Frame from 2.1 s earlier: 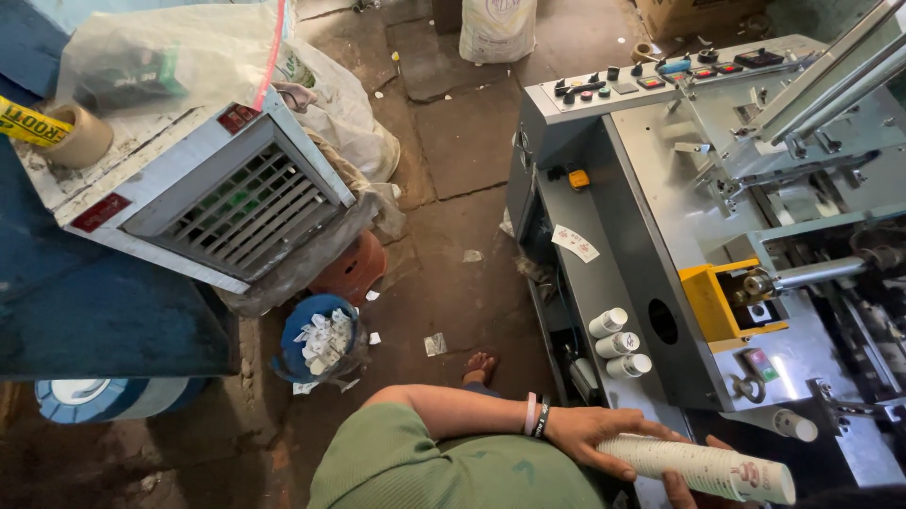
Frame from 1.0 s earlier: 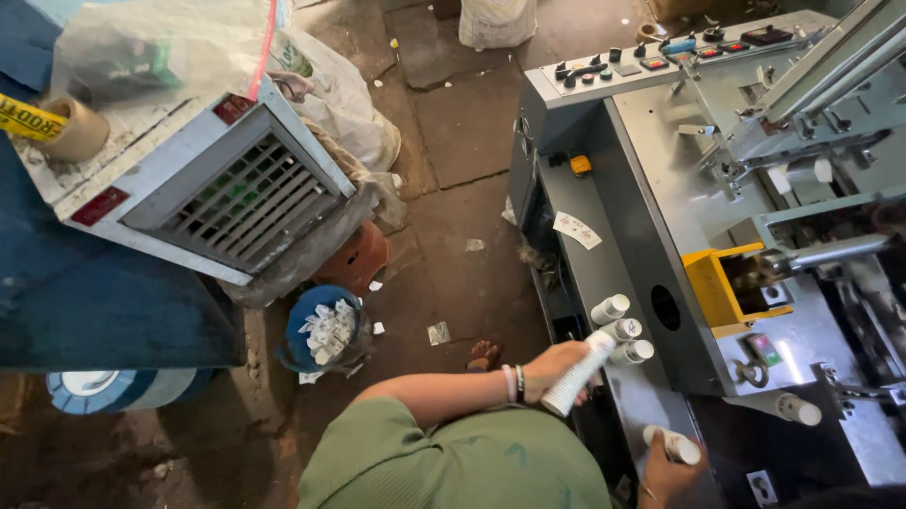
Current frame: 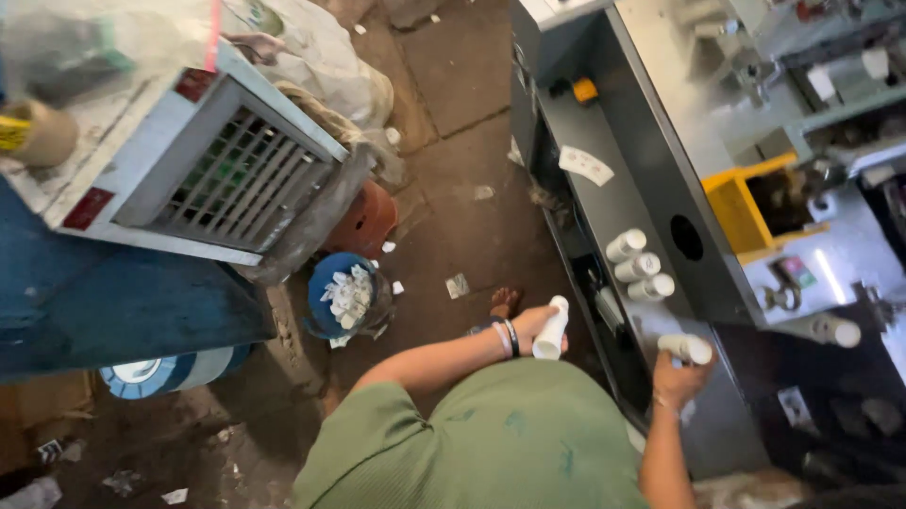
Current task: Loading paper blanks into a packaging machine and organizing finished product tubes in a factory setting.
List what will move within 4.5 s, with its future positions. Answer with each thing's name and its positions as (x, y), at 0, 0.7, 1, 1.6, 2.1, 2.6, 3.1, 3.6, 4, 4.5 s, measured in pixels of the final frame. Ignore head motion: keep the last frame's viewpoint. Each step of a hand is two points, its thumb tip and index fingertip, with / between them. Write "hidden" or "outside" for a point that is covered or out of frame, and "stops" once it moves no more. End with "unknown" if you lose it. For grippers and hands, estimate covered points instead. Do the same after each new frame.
stack of white paper cups: (685, 348) (663, 307) stops
stack of white paper cups: (551, 328) (555, 315) (563, 302) (645, 321) (696, 377) (734, 386) (678, 332) (673, 331) (673, 331) (678, 338)
short stack of paper cups: hidden hidden hidden hidden hidden (607, 339) (613, 344) (621, 342) (623, 347) (583, 330)
left hand: (560, 305)/(567, 321) (561, 298)/(568, 311) (555, 311)/(572, 314) (612, 351)/(626, 309) (625, 360)/(660, 344) (613, 315)/(616, 340) (612, 333)/(615, 340) (617, 332)/(622, 338) (623, 342)/(628, 344) (580, 323)/(583, 325)
right hand: (663, 342)/(695, 339) (644, 308)/(668, 294) (651, 312)/(686, 296) (697, 318)/(696, 309) (705, 400)/(737, 379) (693, 362)/(736, 362) (652, 335)/(693, 330) (651, 346)/(678, 341) (681, 356)/(702, 356) (676, 341)/(692, 322)

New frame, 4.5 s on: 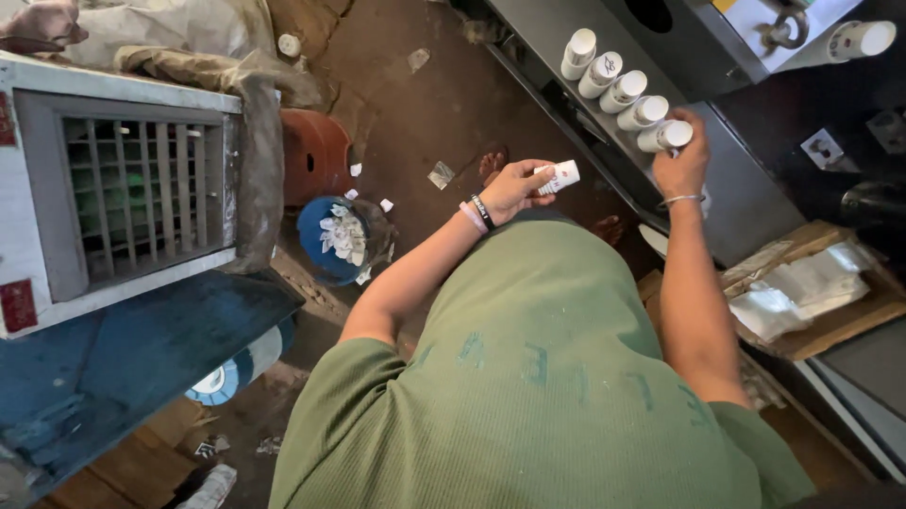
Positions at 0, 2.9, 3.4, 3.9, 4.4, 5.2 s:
stack of white paper cups: (854, 41) (751, 166) (747, 172) (746, 175) (736, 175) (771, 186)
short stack of paper cups: (558, 177) (616, 222) (615, 221) (615, 224) (610, 219) (581, 173)
left hand: (550, 171)/(557, 170) (649, 212)/(669, 202) (648, 212)/(673, 193) (650, 204)/(664, 205) (643, 206)/(659, 198) (596, 167)/(584, 160)

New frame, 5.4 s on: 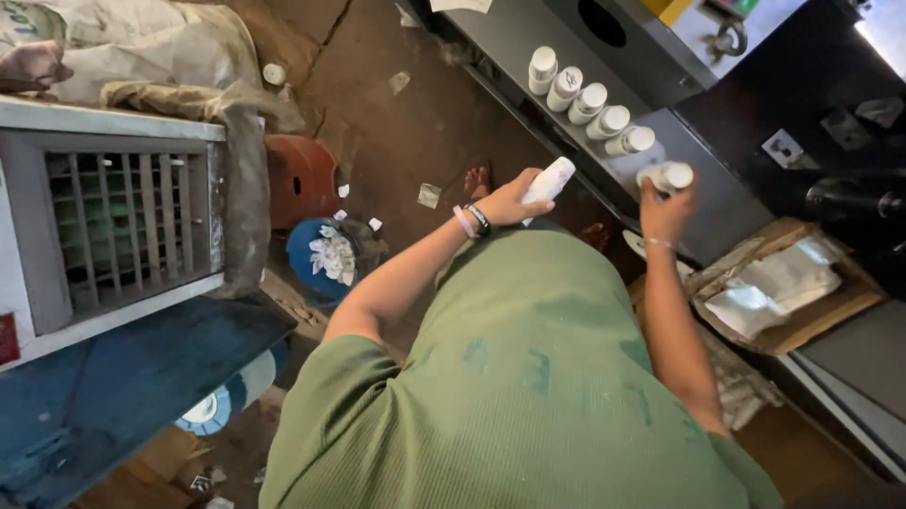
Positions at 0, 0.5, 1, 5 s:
stack of white paper cups: (665, 177) (651, 162) (656, 166) (667, 161)
short stack of paper cups: (548, 184) (591, 193) (581, 185) hidden
left hand: (550, 206)/(544, 174) (581, 216)/(592, 181) (577, 213)/(590, 177) (680, 225)/(663, 241)
right hand: (643, 180)/(679, 167) (631, 201)/(639, 189) (650, 179)/(676, 158) (718, 208)/(695, 215)

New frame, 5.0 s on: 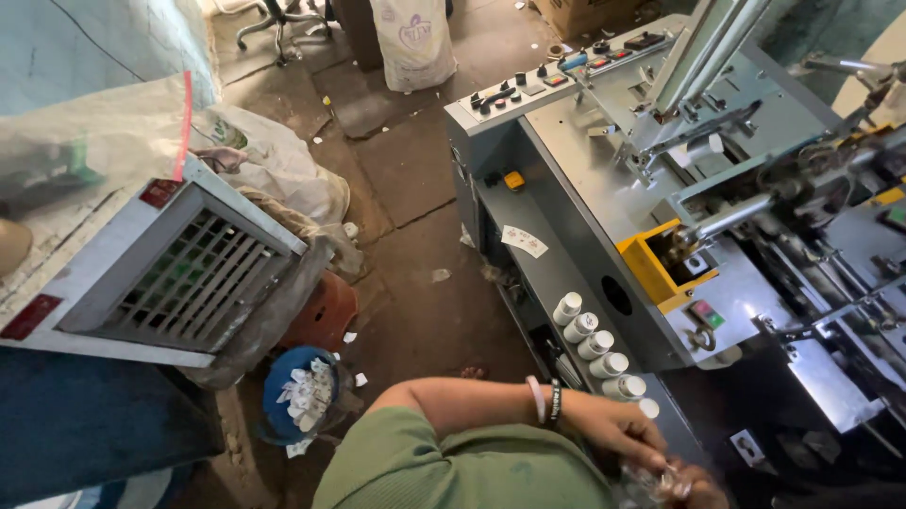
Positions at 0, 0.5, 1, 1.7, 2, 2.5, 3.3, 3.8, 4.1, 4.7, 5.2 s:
stack of white paper cups: (644, 409) (644, 409) (613, 420) (686, 444) outside hidden hidden hidden hidden hidden hidden
clear plastic sleeve: (644, 485) (632, 450) (625, 419) (696, 460) outside hidden hidden hidden hidden hidden hidden
clear plastic sleeve: hidden hidden hidden hidden hidden hidden (696, 482) (669, 486) (738, 508) (646, 481) (630, 433)
left hand: (657, 451)/(642, 463) (623, 450)/(619, 458) (603, 413)/(602, 413) (670, 458)/(692, 434) outside outside/(617, 506) (669, 483)/(655, 491) (674, 477)/(663, 470) (662, 457)/(637, 453) (666, 476)/(674, 477) (646, 447)/(653, 421)
right hand: (686, 466)/(666, 466) (644, 479)/(653, 464) (627, 427)/(635, 419) (732, 486)/(711, 489) outside outside (746, 494)/(790, 503) (713, 492)/(712, 492) outside (654, 492)/(673, 478) (648, 436)/(658, 440)

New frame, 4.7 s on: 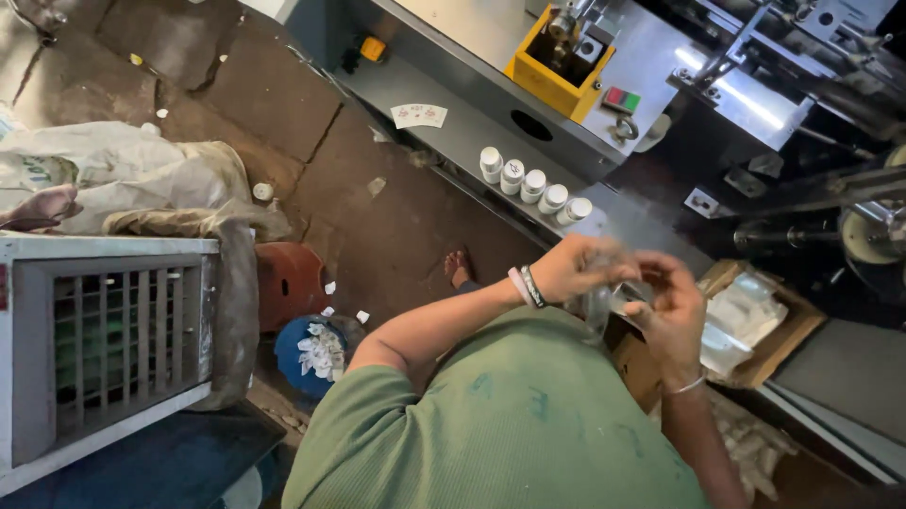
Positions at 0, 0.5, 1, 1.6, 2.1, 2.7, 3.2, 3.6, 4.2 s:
stack of white paper cups: (575, 211) (575, 211) (575, 211) (575, 211) (556, 248) (611, 235) (882, 449) hidden hidden
clear plastic sleeve: (612, 290) (581, 255) (570, 287) (584, 248) (558, 246) (626, 232) (876, 449) hidden hidden
clear plastic sleeve: hidden hidden hidden hidden hidden hidden (664, 264) (634, 258) (604, 265)
left hand: (627, 276)/(636, 272) (598, 262)/(598, 232) (590, 263)/(577, 280) (571, 238)/(575, 249) (558, 236)/(557, 238) (603, 250)/(612, 214) (675, 269)/(682, 244) (642, 260)/(645, 231) (601, 256)/(602, 247)
right hand: (619, 297)/(635, 273) (599, 248)/(609, 247) (653, 259)/(633, 275) (601, 225)/(595, 233) (581, 238)/(576, 243) (670, 228)/(658, 238) (675, 333)/(712, 303) (622, 294)/(623, 294) (618, 249)/(618, 249)

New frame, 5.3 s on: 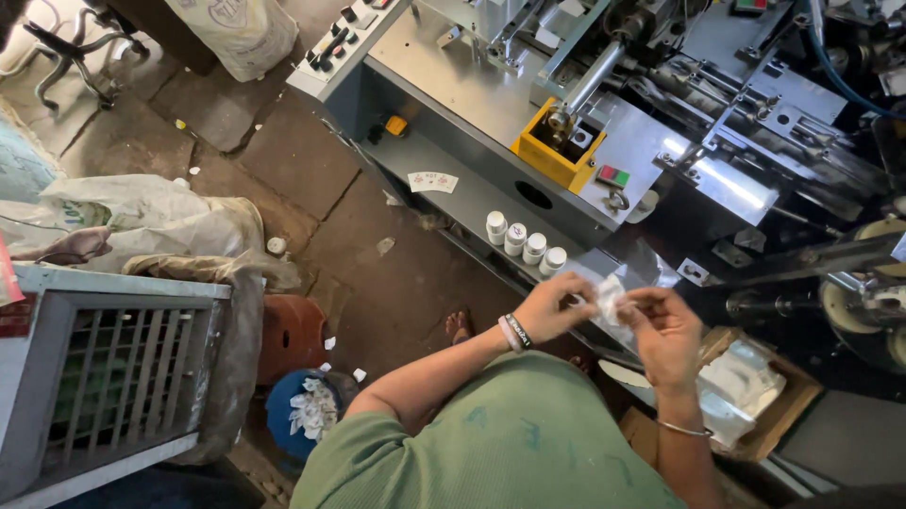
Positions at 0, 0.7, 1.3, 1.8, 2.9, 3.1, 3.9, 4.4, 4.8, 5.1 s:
stack of white paper cups: (552, 260) (552, 260) (552, 258) (530, 314) hidden hidden hidden hidden hidden hidden
clear plastic sleeve: (617, 294) (605, 349) (555, 259) (531, 314) hidden hidden hidden hidden hidden hidden
left hand: (594, 309)/(591, 300) (587, 320)/(586, 341) (545, 263)/(548, 266) (562, 283)/(566, 285) (601, 398)/(620, 386) (625, 418)/(636, 408) outside (863, 500)/(830, 474) outside (698, 459)/(723, 444)
right hand: (623, 304)/(628, 295) (646, 327)/(618, 345) (568, 250)/(564, 250) (557, 314)/(553, 314) (680, 414)/(685, 410) (625, 436)/(625, 434) outside outside outside (719, 474)/(710, 458)

